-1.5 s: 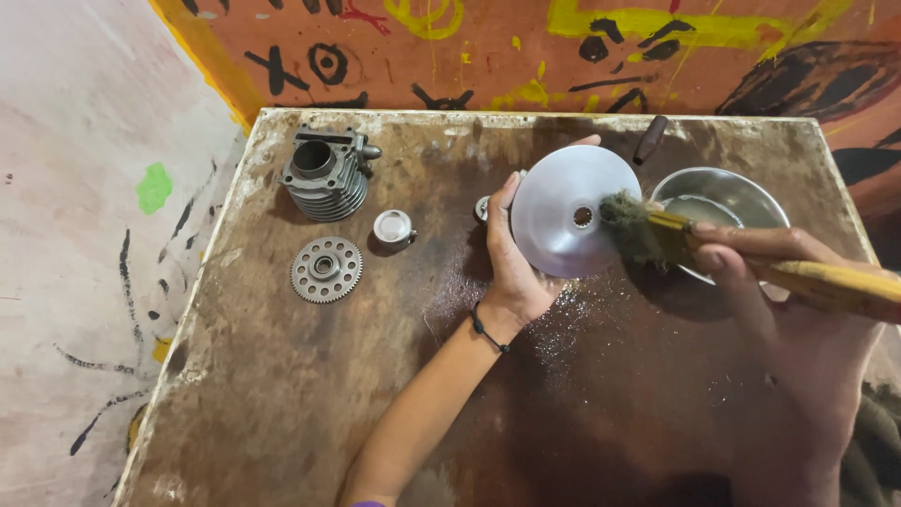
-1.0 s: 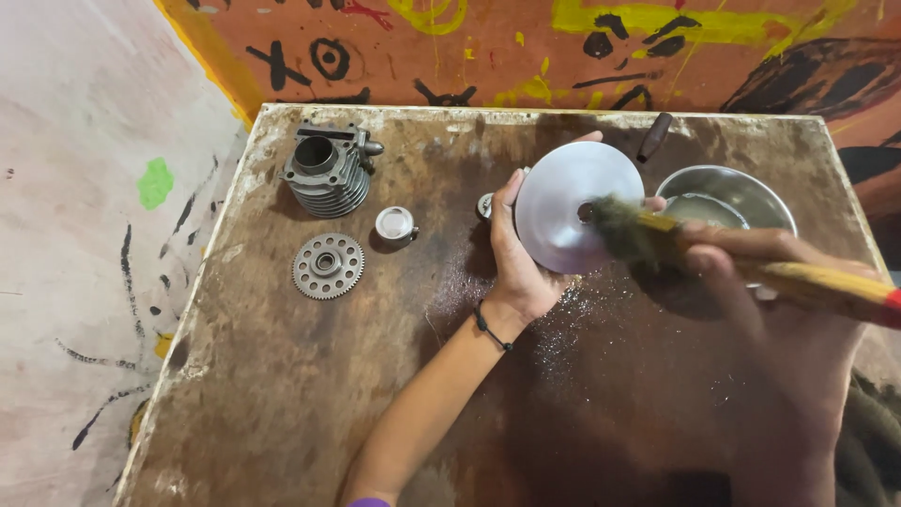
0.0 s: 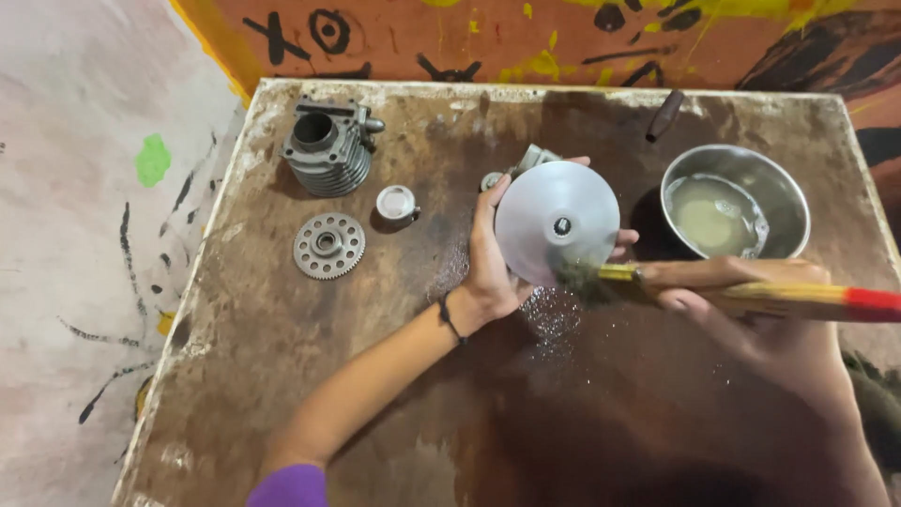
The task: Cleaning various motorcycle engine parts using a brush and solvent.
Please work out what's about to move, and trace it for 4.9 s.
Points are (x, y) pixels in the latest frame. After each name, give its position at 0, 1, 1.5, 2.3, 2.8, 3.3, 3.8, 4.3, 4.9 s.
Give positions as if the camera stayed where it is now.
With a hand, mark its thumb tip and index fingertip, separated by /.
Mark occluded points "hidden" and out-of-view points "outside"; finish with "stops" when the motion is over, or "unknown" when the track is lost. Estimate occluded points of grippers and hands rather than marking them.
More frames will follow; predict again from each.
silver conical pulley disc: (558, 224) (545, 248) (558, 249) (553, 258) (553, 260) (553, 264) (557, 266) (567, 285) (562, 282)
paintbrush with red-tipped wooden handle: (725, 293) (668, 322) (674, 320) (700, 333) (688, 343) (677, 337) (703, 329) (646, 375) (643, 378)
left hand: (505, 175)/(587, 166) (496, 206)/(562, 199) (506, 205)/(573, 196) (504, 209)/(575, 203) (503, 213)/(575, 207) (504, 214)/(574, 208) (509, 218)/(578, 212) (535, 234)/(597, 238) (523, 229)/(586, 237)
right hand: (668, 285)/(670, 262) (622, 312)/(623, 295) (624, 313)/(627, 293) (640, 327)/(637, 307) (639, 343)/(636, 323) (631, 341)/(630, 321) (648, 326)/(649, 306) (606, 362)/(601, 339) (633, 380)/(602, 345)

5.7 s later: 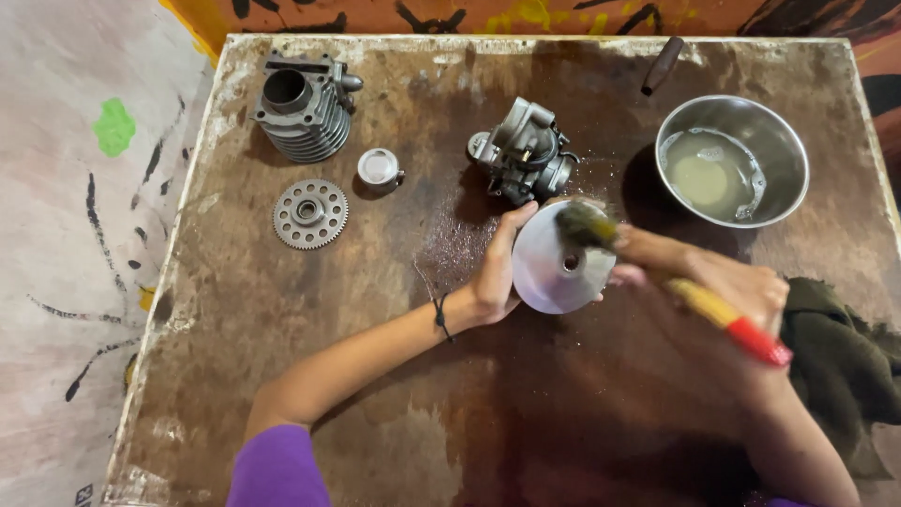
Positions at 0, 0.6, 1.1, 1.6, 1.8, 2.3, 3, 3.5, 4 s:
silver conical pulley disc: (563, 256) (558, 254) (537, 224) (544, 228) (535, 225) (547, 233) (540, 222) (538, 222) (545, 226)
paintbrush with red-tipped wooden handle: (669, 283) (621, 325) (677, 296) (714, 271) (634, 340) (677, 293) (650, 309) (643, 316) (681, 261)
left hand: (523, 202)/(583, 206) (517, 201)/(578, 208) (485, 176)/(558, 168) (492, 179)/(560, 170) (487, 177)/(566, 172) (497, 182)/(567, 181) (487, 174)/(559, 170) (486, 172)/(560, 168) (493, 172)/(569, 170)
right hand: (618, 276)/(628, 252) (609, 323)/(591, 288) (625, 282)/(634, 267) (644, 263)/(664, 243) (586, 327)/(591, 307) (628, 301)/(624, 282) (604, 325)/(599, 308) (614, 306)/(608, 276) (647, 268)/(640, 257)

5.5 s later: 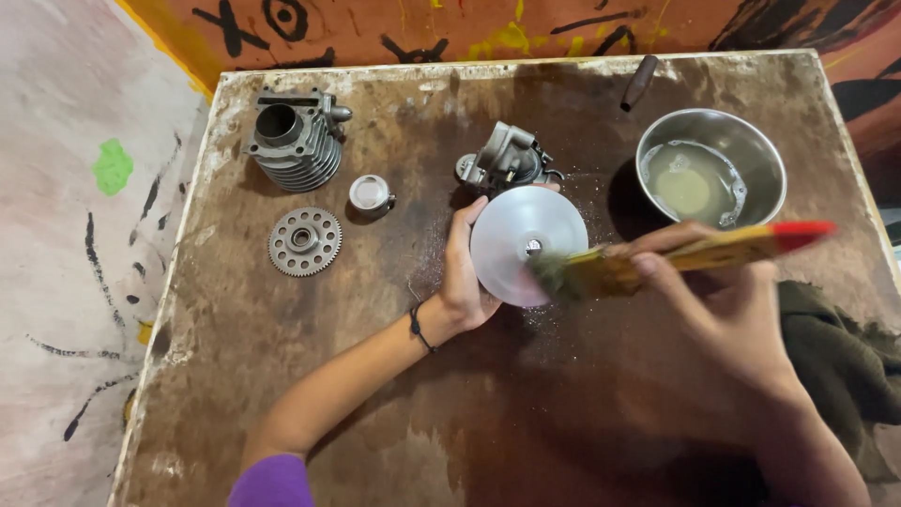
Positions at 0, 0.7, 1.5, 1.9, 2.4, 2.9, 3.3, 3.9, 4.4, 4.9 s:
silver conical pulley disc: (529, 246) (534, 252) (548, 272) (547, 269) (552, 274) (544, 261) (536, 257) (539, 258) (542, 263) (545, 268)
paintbrush with red-tipped wooden handle: (676, 256) (659, 264) (675, 254) (598, 370) (644, 299) (639, 322) (630, 328) (652, 314) (669, 320) (633, 354)
left hand: (477, 196)/(546, 191) (485, 202)/(552, 198) (514, 223)/(567, 225) (509, 221)/(566, 228) (507, 222)/(561, 226) (497, 210)/(565, 211) (491, 205)/(559, 204) (488, 207)/(556, 209) (497, 209)/(568, 213) (500, 212)/(568, 219)
right hand: (643, 263)/(637, 254) (627, 272)/(618, 259) (632, 255)/(631, 237) (567, 379)/(566, 350) (604, 292)/(607, 271) (597, 343)/(587, 318) (601, 327)/(595, 299) (611, 311)/(609, 286) (620, 318)/(621, 297) (596, 374)/(587, 345)

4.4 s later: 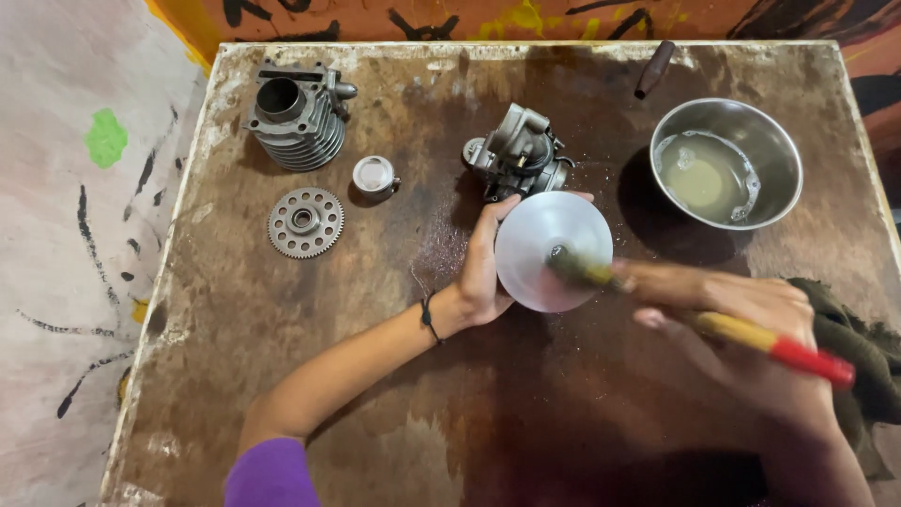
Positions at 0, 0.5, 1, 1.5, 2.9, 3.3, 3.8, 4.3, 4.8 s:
silver conical pulley disc: (553, 252) (556, 257) (557, 259) (562, 274) (563, 268) (559, 264) (548, 252) stops
paintbrush with red-tipped wooden handle: (690, 315) (649, 349) (652, 352) (635, 323) (634, 360) (662, 322) (666, 320) (693, 299) (707, 298)
left hand: (510, 195)/(582, 202) (513, 197)/(583, 208) (520, 204)/(587, 212) (524, 216)/(576, 227) (529, 211)/(591, 224) (525, 206)/(586, 215) (507, 194)/(579, 203) stops
right hand: (638, 312)/(640, 290) (608, 368)/(600, 338) (609, 362)/(603, 328) (613, 327)/(605, 289) (608, 380)/(600, 344) (627, 304)/(628, 276) (622, 308)/(626, 278) (638, 298)/(646, 270) (653, 292)/(658, 265)

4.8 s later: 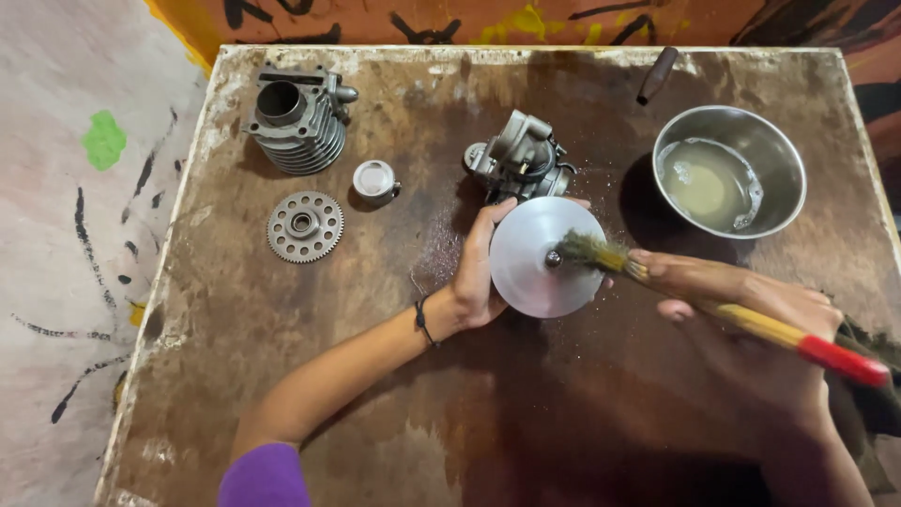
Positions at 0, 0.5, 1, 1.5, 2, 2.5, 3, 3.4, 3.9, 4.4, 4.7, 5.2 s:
silver conical pulley disc: (548, 256) (547, 254) (547, 256) (549, 259) (552, 261) (552, 260) (558, 268) (560, 270) (562, 275) (557, 264) (550, 253) (541, 244)
paintbrush with red-tipped wooden handle: (711, 306) (724, 306) (716, 320) (714, 341) (713, 279) (737, 257) (728, 238) (731, 260) (662, 305) (679, 323) (675, 331) (686, 318)
left hand: (508, 197)/(579, 206) (507, 196)/(577, 205) (506, 196)/(581, 206) (506, 197)/(581, 207) (510, 206)/(573, 215) (510, 202)/(579, 212) (524, 211)/(584, 224) (521, 212)/(580, 227) (530, 218)/(583, 235) (519, 208)/(580, 217) (503, 199)/(575, 201) (490, 194)/(558, 195)
right hand: (656, 299)/(661, 271) (661, 297)/(668, 275) (661, 332)/(657, 303) (653, 349)/(651, 322) (659, 283)/(668, 253) (711, 256)/(710, 235) (690, 237)/(699, 224) (682, 266)/(692, 250) (621, 304)/(632, 284) (630, 333)/(639, 309) (623, 338)/(630, 311) (634, 319)/(638, 293)

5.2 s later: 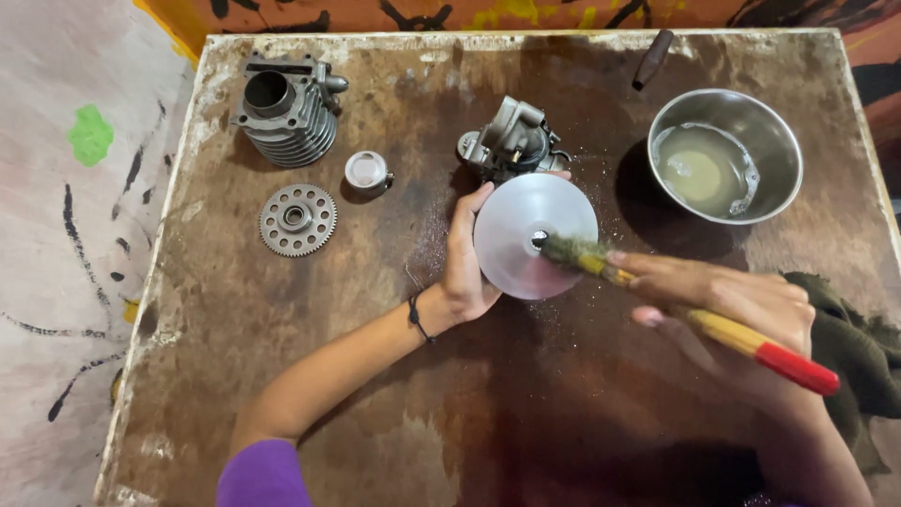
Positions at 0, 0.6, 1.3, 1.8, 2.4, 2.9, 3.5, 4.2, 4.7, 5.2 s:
silver conical pulley disc: (536, 237) (538, 242) (535, 233) (529, 228) (525, 226) (523, 223) (521, 221) (532, 236) (554, 266) (561, 280)
paintbrush with red-tipped wooden handle: (681, 310) (669, 322) (685, 305) (672, 316) (681, 304) (703, 283) (708, 287) (681, 304) (592, 356) (628, 309)
left hand: (484, 187)/(552, 186) (488, 189)/(560, 185) (479, 185)/(547, 185) (474, 179)/(551, 171) (469, 176)/(545, 168) (466, 174)/(542, 164) (462, 171)/(538, 159) (478, 184)/(550, 177) (519, 215)/(569, 230) (530, 228)/(571, 237)
right hand: (629, 312)/(632, 285) (616, 323)/(626, 300) (627, 304)/(638, 280) (623, 314)/(629, 287) (633, 302)/(639, 275) (649, 284)/(657, 261) (649, 289)/(664, 265) (626, 305)/(640, 273) (584, 364)/(578, 326) (596, 317)/(603, 285)

